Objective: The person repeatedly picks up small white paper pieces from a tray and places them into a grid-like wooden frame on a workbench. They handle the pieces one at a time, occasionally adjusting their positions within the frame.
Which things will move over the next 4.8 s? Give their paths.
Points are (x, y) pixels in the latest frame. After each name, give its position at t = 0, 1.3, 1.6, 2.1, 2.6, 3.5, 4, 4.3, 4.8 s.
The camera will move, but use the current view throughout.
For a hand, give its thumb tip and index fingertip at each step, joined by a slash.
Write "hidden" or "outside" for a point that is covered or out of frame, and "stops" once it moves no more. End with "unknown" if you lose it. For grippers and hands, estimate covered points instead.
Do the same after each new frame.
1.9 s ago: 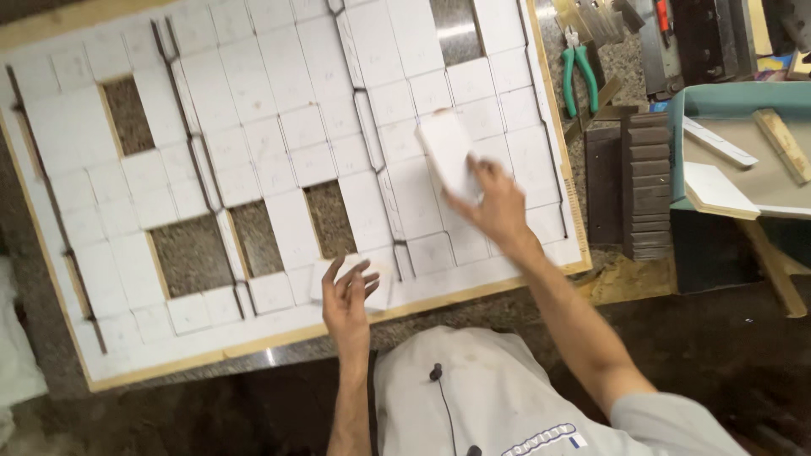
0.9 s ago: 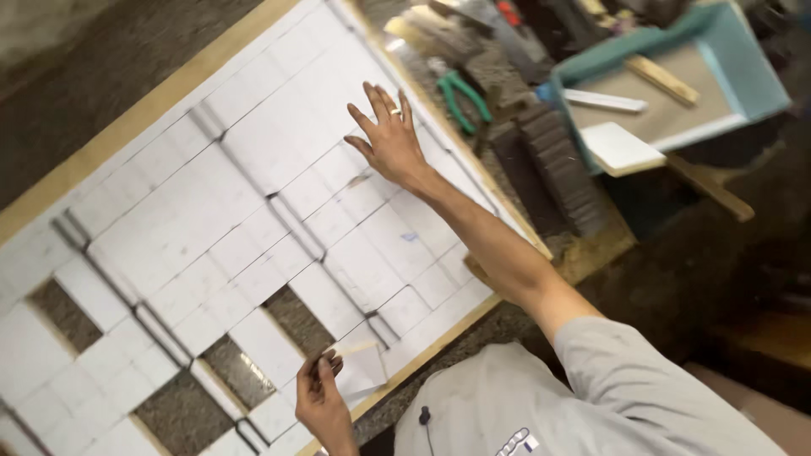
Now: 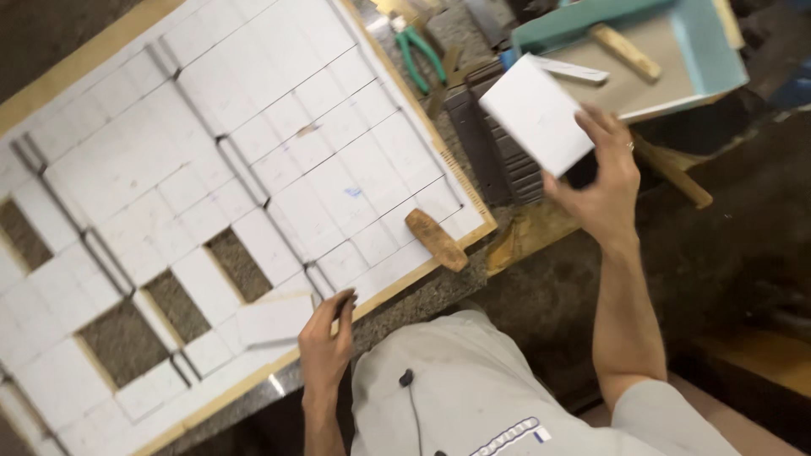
white rectangular block: (275, 322) (275, 322) (275, 322) (254, 322) (238, 361) (182, 381) stops
white rectangular block: (537, 114) (261, 375) (228, 356) (249, 296) (244, 280) (195, 279) (184, 281) (195, 273) (177, 281)
left hand: (352, 304)/(353, 291) (276, 352)/(255, 332) (267, 342)/(243, 320) (258, 339)/(234, 310) (240, 382)/(241, 347) (241, 376)/(240, 342) (250, 372)/(233, 339) (254, 369)/(231, 336) (253, 364)/(229, 334)
right hand: (547, 173)/(583, 119) (318, 316)/(307, 291) (291, 315)/(288, 280) (307, 275)/(314, 234) (312, 260)/(314, 222) (261, 265)/(232, 225) (279, 291)/(250, 246) (268, 262)/(258, 244) (259, 269)/(256, 255)

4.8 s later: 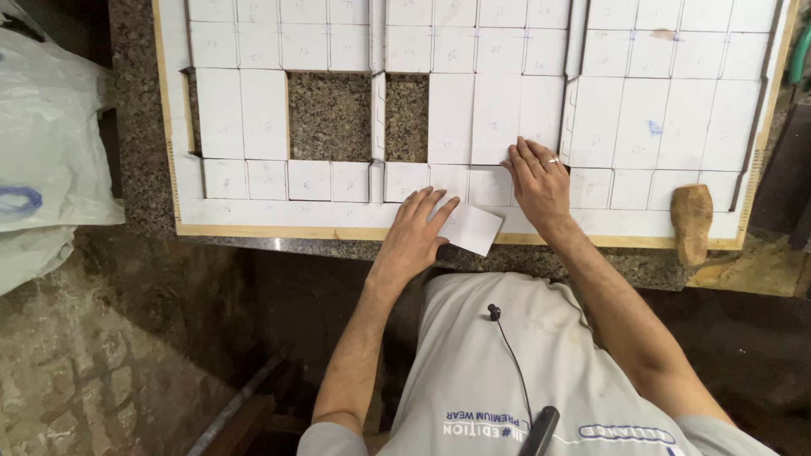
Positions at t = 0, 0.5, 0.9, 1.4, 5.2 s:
left hand: (445, 239)/(456, 198) (443, 235)/(453, 187) (448, 221)/(460, 173) (409, 208)/(440, 169) (442, 214)/(428, 190)
right hand: (502, 159)/(512, 144) (502, 174)/(503, 163) (568, 199)/(567, 189) (607, 219)/(607, 208) outside

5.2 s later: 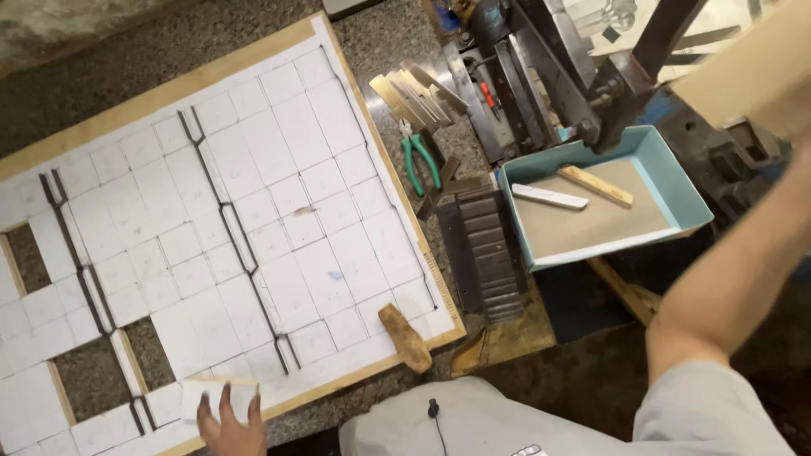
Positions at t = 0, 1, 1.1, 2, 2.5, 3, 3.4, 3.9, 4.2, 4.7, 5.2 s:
white rectangular block: hidden (255, 354) (248, 353) (335, 294) (334, 305) (332, 318) stops
white rectangular block: hidden (215, 327) (213, 321) (231, 331) (289, 292) (322, 284) (312, 284) stops
white rectangular block: hidden (191, 349) (187, 342) (180, 313) (215, 336) (222, 340) (235, 341) (224, 371) (211, 348) (184, 321) (169, 337)
left hand: (250, 387)/(226, 374) (209, 359)/(243, 326) (205, 360)/(237, 329) (186, 351)/(226, 322) (180, 353)/(220, 327) (189, 359)/(219, 333) (207, 361)/(242, 332) (180, 414)/(168, 380) (200, 403)/(184, 379) (120, 452)/(109, 448) (125, 434)/(125, 428)
right hand: (667, 83)/(693, 37) (262, 398)/(262, 313) (262, 394)/(255, 319) (336, 307)/(343, 289) (297, 328)/(313, 299) (341, 301)/(345, 273) (263, 352)/(260, 318) (263, 333)/(263, 314) (232, 337)/(244, 301) (191, 309)/(183, 282) (175, 323)/(160, 303)

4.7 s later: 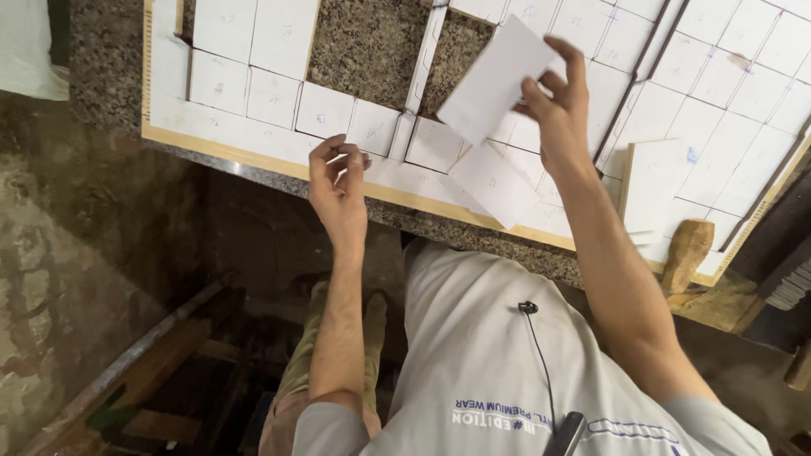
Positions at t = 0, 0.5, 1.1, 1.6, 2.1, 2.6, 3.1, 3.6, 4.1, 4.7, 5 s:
white rectangular block: (495, 184) (495, 184) (495, 184) (495, 184) (495, 184) (495, 184) (495, 184) (495, 184) (495, 184) (490, 182) (494, 202)
white rectangular block: (655, 186) (655, 186) (655, 186) (655, 186) (655, 186) (655, 186) (655, 186) (655, 186) (655, 186) (655, 186) (616, 203)
white rectangular block: (497, 80) (445, 63) (464, 73) (473, 56) (474, 64) (476, 61) (482, 62) (480, 64) (479, 72) stops
left hand: (356, 155)/(343, 138) (367, 140)/(364, 131) (429, 110)/(425, 95) (467, 117)/(452, 67) (466, 122)/(445, 76) (467, 119)/(445, 74) (474, 123)/(451, 75) (468, 124)/(447, 78) (467, 105)/(449, 69) (451, 199)/(483, 145) (454, 179)/(503, 154)
right hand: (528, 82)/(550, 41) (476, 66)/(482, 24) (455, 86)/(492, 31) (468, 66)/(488, 28) (479, 33)/(476, 16) (480, 36)/(476, 13) (482, 44)/outside (473, 43)/outside (478, 28)/outside (655, 225)/(682, 204) (572, 235)/(642, 200)

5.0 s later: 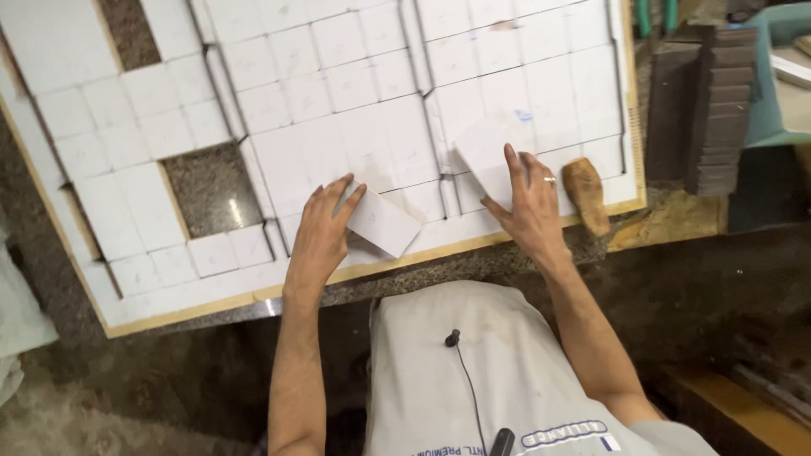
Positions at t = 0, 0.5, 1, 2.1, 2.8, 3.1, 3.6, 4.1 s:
white rectangular block: (379, 222) (372, 151) (348, 159) stops
white rectangular block: (490, 158) (435, 173) (400, 232) (229, 132) outside outside outside outside
left hand: (339, 221)/(359, 181) (392, 190)/(373, 154) (385, 245)/(339, 211) (298, 180)/(223, 147) (197, 16)/(140, 4) (203, 7)/outside (163, 107)/(147, 93) (193, 119)/(176, 101)
right hand: (482, 204)/(515, 141) (443, 212)/(475, 163) (444, 238)/(425, 179) (330, 158)/(338, 107) (315, 179)/(321, 160) (311, 186)/(311, 170) (400, 206)/(402, 187) (385, 217)/(388, 191)

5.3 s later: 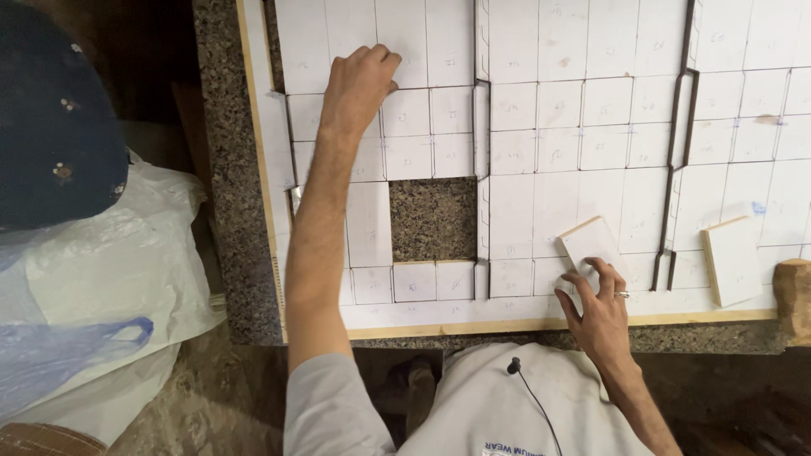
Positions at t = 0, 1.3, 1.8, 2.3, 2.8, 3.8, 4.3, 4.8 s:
white rectangular block: (402, 41) (411, 53) (453, 218) (513, 356) (533, 378) (417, 230) (418, 229) (412, 237)
left hand: (392, 87)/(393, 62) (432, 63)/(375, 30) (427, 256)/(418, 185) (459, 366)/(482, 290) (487, 380)/(507, 324) (438, 228)/(404, 225) (447, 227)/(413, 227) (435, 230)/(405, 234)
right hand: (558, 296)/(567, 277) (565, 288)/(574, 275) (561, 281)/(566, 260) (579, 296)/(567, 264) (593, 320)/(579, 285) (585, 266)/(579, 250) (559, 289)/(549, 268) (570, 289)/(560, 267)

